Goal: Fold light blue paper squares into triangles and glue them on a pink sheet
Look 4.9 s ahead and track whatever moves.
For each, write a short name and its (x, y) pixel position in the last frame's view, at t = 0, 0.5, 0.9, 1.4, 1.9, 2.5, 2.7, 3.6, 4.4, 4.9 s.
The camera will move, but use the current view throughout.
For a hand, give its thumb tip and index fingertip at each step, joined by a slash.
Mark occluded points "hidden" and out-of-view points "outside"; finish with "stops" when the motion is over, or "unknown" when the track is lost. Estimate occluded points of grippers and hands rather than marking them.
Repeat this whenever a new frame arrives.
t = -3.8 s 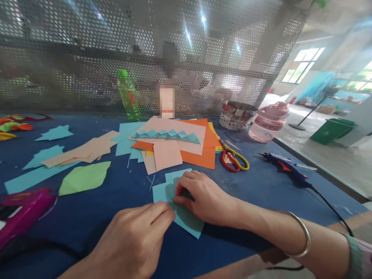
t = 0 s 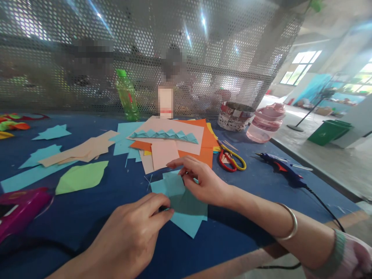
light blue folded paper: (173, 192) (173, 193) (170, 185) (170, 197) (174, 201) (171, 200) stops
left hand: (152, 214)/(175, 218) (151, 213)/(175, 218) (152, 205)/(170, 201) (152, 210)/(169, 211) (154, 221)/(175, 222) (154, 220)/(174, 223) (155, 219)/(175, 222) (156, 221)/(176, 223) (156, 219)/(177, 223) (149, 207)/(165, 215)
right hand: (188, 180)/(167, 169) (185, 180)/(174, 187) (182, 181)/(178, 186) (178, 207)/(177, 205) (180, 204)/(181, 202) (171, 203)/(179, 197) (172, 202)/(179, 198) (175, 203)/(178, 200) (176, 209)/(181, 202) (177, 210)/(181, 201)

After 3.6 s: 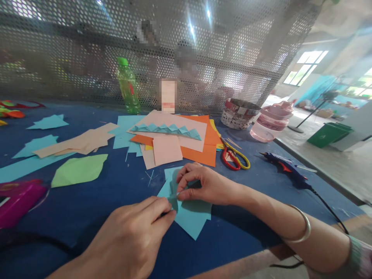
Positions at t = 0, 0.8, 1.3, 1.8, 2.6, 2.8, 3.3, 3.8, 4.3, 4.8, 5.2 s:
left hand: (157, 218)/(177, 221) (158, 216)/(179, 221) (150, 204)/(166, 212) (149, 209)/(174, 208) (165, 198)/(169, 202) (164, 198)/(169, 195) (164, 215)/(179, 220) (169, 218)/(176, 229) (168, 214)/(184, 210) (173, 217)/(183, 215) (176, 214)/(182, 214)

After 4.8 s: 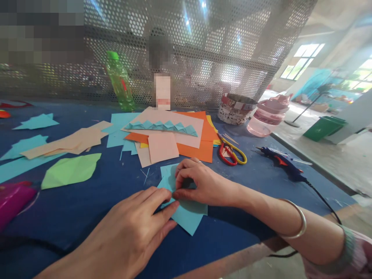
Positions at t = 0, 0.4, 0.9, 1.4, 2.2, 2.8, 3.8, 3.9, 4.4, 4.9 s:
light blue folded paper: (171, 190) (171, 190) (173, 191) (173, 189) (175, 188) (176, 188) (172, 198) stops
left hand: (169, 215)/(179, 212) (171, 212)/(178, 211) (172, 211)/(179, 213) (170, 210)/(178, 214) (169, 215)/(176, 222) (164, 206)/(171, 209) (156, 201)/(169, 209) (153, 208)/(172, 219) (151, 221)/(172, 230) (156, 217)/(179, 213)
right hand: (174, 196)/(179, 192) (175, 195)/(180, 193) (178, 191)/(181, 184) (176, 198)/(180, 181) (179, 173)/(173, 174) (188, 182)/(180, 181) (183, 210)/(181, 210) (185, 215)/(180, 211) (175, 202)/(181, 199) (176, 201)/(184, 198)

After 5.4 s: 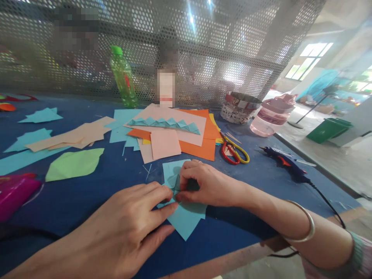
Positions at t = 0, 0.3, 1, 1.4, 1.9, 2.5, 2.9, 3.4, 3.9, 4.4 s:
left hand: (171, 218)/(179, 214) (172, 220)/(180, 215) (171, 221)/(180, 217) (171, 218)/(174, 224) (169, 213)/(175, 221) (168, 216)/(173, 224) (167, 214)/(172, 223) (166, 213)/(180, 214) stops
right hand: (177, 198)/(184, 194) (177, 202)/(180, 183) (176, 204)/(179, 182) (184, 199)/(179, 181) (178, 194)/(175, 193) (182, 193)/(176, 202) (186, 192)/(179, 205) (187, 193)/(179, 204) (189, 192)/(180, 206) (195, 191)/(183, 208)

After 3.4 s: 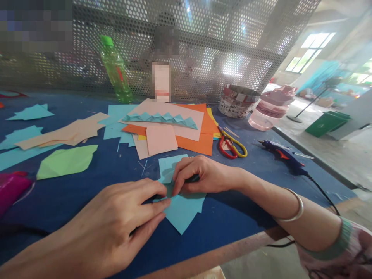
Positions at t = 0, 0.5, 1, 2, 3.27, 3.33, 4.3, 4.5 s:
light blue folded paper: (169, 190) (170, 190) (171, 190) (170, 187) (173, 184) (173, 183) (169, 177) (170, 177)
left hand: (160, 208)/(175, 209) (161, 209)/(172, 212) (162, 208)/(173, 210) (164, 209)/(168, 217) (164, 210)/(171, 213) (163, 210)/(171, 214) (161, 196)/(170, 193) (161, 202)/(170, 189)
right hand: (183, 188)/(175, 199) (185, 187)/(176, 200) (191, 186)/(179, 202) (187, 197)/(188, 204) (192, 173)/(169, 182) (192, 171)/(171, 180) (179, 181)/(174, 187) (181, 180)/(175, 187)

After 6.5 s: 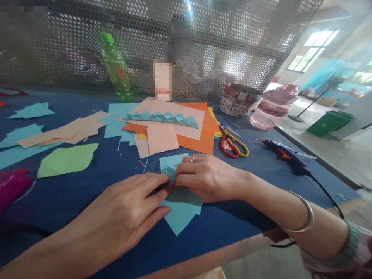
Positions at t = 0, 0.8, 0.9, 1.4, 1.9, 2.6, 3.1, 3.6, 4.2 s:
left hand: (166, 204)/(169, 196) (168, 204)/(170, 193) (168, 204)/(171, 194) (170, 202)/(170, 194) (166, 202)/(171, 194) (165, 198)/(172, 187) (165, 202)/(171, 194) (164, 203)/(172, 201) (161, 205)/(170, 204)
right hand: (183, 181)/(180, 189) (186, 183)/(188, 192) (187, 182)/(189, 191) (187, 185)/(189, 192) (191, 174)/(182, 184) (187, 175)/(185, 181) (182, 183)/(178, 188) (182, 184)/(173, 192) (185, 184)/(179, 194)

